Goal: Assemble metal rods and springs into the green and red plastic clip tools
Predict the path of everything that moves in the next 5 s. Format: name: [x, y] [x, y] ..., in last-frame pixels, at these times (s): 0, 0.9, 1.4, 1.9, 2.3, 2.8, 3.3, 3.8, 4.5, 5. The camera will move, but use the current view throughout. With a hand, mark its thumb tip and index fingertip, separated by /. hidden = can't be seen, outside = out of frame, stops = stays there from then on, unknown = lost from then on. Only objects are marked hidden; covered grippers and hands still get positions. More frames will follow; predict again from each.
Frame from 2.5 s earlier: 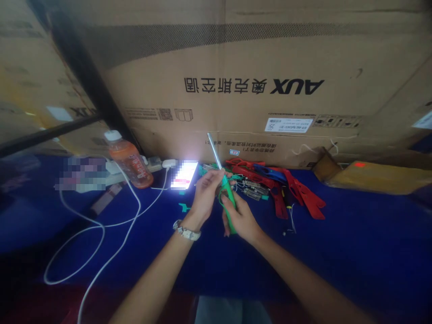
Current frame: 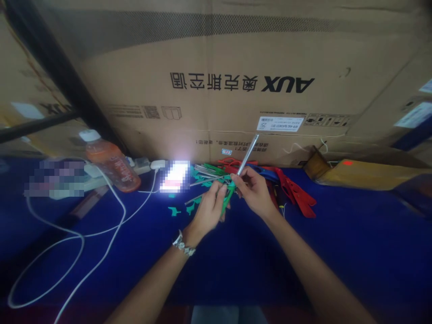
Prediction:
green long-neck lighter with metal rod: [232, 185] [233, 185] [220, 182] [213, 181] [208, 189] [209, 188] [204, 184] [209, 182] [212, 182] [214, 186]
left hand: [225, 187]/[226, 195] [228, 189]/[225, 199] [217, 179]/[221, 185] unknown
right hand: [229, 178]/[238, 182] [229, 171]/[238, 188] [221, 177]/[226, 187] [219, 197]/[220, 201] [215, 200]/[221, 207] [214, 200]/[222, 208] unknown

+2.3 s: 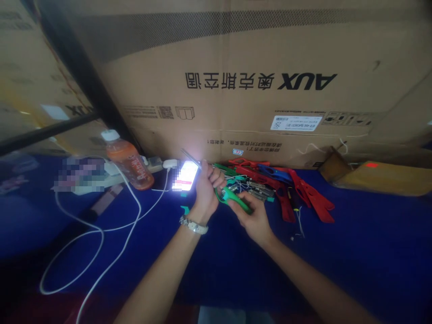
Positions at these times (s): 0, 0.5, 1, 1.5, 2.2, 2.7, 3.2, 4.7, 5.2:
green long-neck lighter with metal rod: [221, 189] [222, 188] [217, 183] [222, 182] [226, 182] [228, 186] [231, 186] [232, 185] [222, 179]
left hand: [203, 154]/[209, 176] [211, 158]/[214, 180] [212, 164]/[220, 169] [221, 173]/[224, 180] [228, 171]/[232, 178] [230, 174]/[227, 178] [228, 173]/[228, 178] [237, 183]/[237, 185] [220, 170]/[223, 172]

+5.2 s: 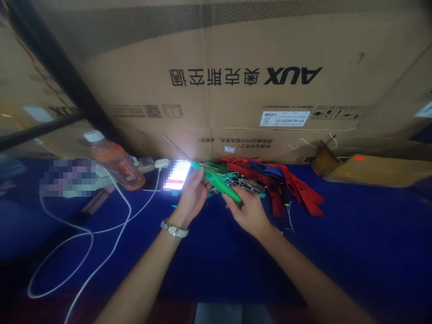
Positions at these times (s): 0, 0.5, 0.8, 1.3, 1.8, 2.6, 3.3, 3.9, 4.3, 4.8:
green long-neck lighter with metal rod: [210, 177] [209, 177] [215, 182] [225, 187] [235, 201] [240, 205] [234, 209] [231, 212] [236, 208] [236, 208]
black and yellow screwdriver: [286, 196] [286, 196] [286, 196] [286, 196] [286, 196] [283, 182] [235, 171] [223, 184] [235, 179] [250, 177]
left hand: [206, 168]/[211, 170] [224, 186]/[224, 182] [229, 184]/[227, 189] [236, 205]/[226, 197] [243, 221]/[235, 204] [247, 223]/[237, 209] [215, 231]/[207, 215] [206, 233]/[197, 223] [204, 211]/[204, 204] [219, 198]/[221, 199]
right hand: [224, 196]/[222, 191] [226, 197]/[222, 190] [222, 197]/[218, 205] [267, 204]/[270, 216] [287, 213]/[292, 215] [279, 187]/[284, 191] [222, 176]/[230, 173] [210, 192]/[216, 187] [221, 184]/[227, 181] [237, 180]/[242, 178]

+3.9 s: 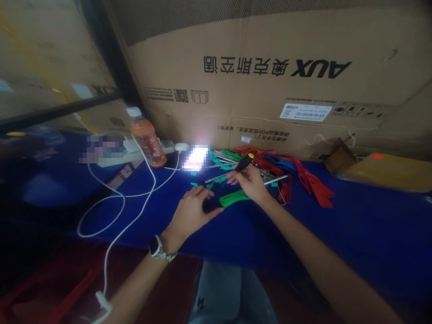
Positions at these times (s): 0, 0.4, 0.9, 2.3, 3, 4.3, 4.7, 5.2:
green long-neck lighter with metal rod: [244, 194] [249, 191] [249, 191] [249, 191] [249, 191] [257, 190] stops
black and yellow screwdriver: [241, 167] [253, 161] [269, 160] [265, 158] [280, 156] [245, 159] stops
left hand: [222, 208]/[214, 199] [221, 188]/[222, 183] [235, 180]/[237, 180] [230, 182]/[233, 184] [237, 204]/[234, 191] [238, 193]/[240, 185] stops
right hand: [229, 171]/[234, 169] [241, 164]/[245, 163] [257, 161]/[260, 161] [253, 159]/[255, 161] [267, 157]/[268, 161] [237, 166]/[240, 165] stops

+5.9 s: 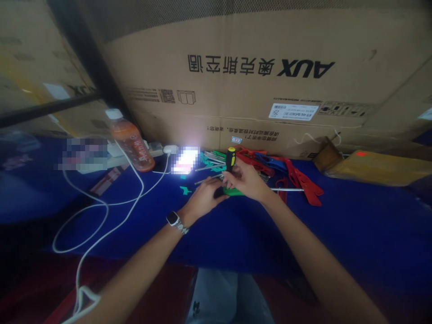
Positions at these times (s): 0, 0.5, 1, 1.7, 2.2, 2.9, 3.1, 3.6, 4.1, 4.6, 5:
left hand: [229, 196]/[229, 190] [228, 196]/[228, 190] [229, 195]/[226, 193] [236, 167]/[228, 162] [236, 171]/[226, 163] [226, 197]/[230, 187] [226, 197]/[230, 186] [226, 197]/[232, 189] stops
right hand: [221, 174]/[224, 171] [219, 183]/[227, 183] [220, 181]/[232, 180] [219, 181]/[230, 183] [232, 162]/[227, 155] [220, 167]/[225, 166] [227, 174]/[227, 169] [220, 177]/[222, 173] [221, 183]/[229, 178] [221, 181]/[230, 181] [224, 183]/[225, 184]

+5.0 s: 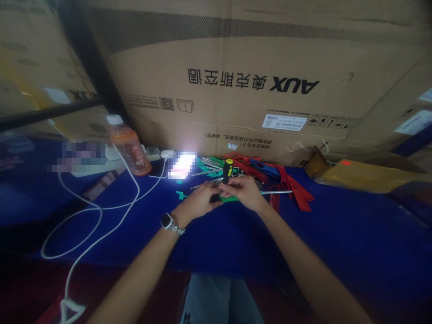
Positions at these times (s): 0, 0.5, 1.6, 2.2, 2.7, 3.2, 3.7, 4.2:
black and yellow screwdriver: [227, 174] [227, 173] [227, 171] [245, 173] [228, 171] [227, 170] [223, 173] [228, 171]
right hand: [219, 188]/[221, 189] [217, 186]/[226, 187] [218, 187]/[225, 186] [237, 170]/[228, 167] [219, 168]/[223, 176] [220, 171]/[222, 172] [214, 181]/[216, 181] [213, 181]/[219, 177]

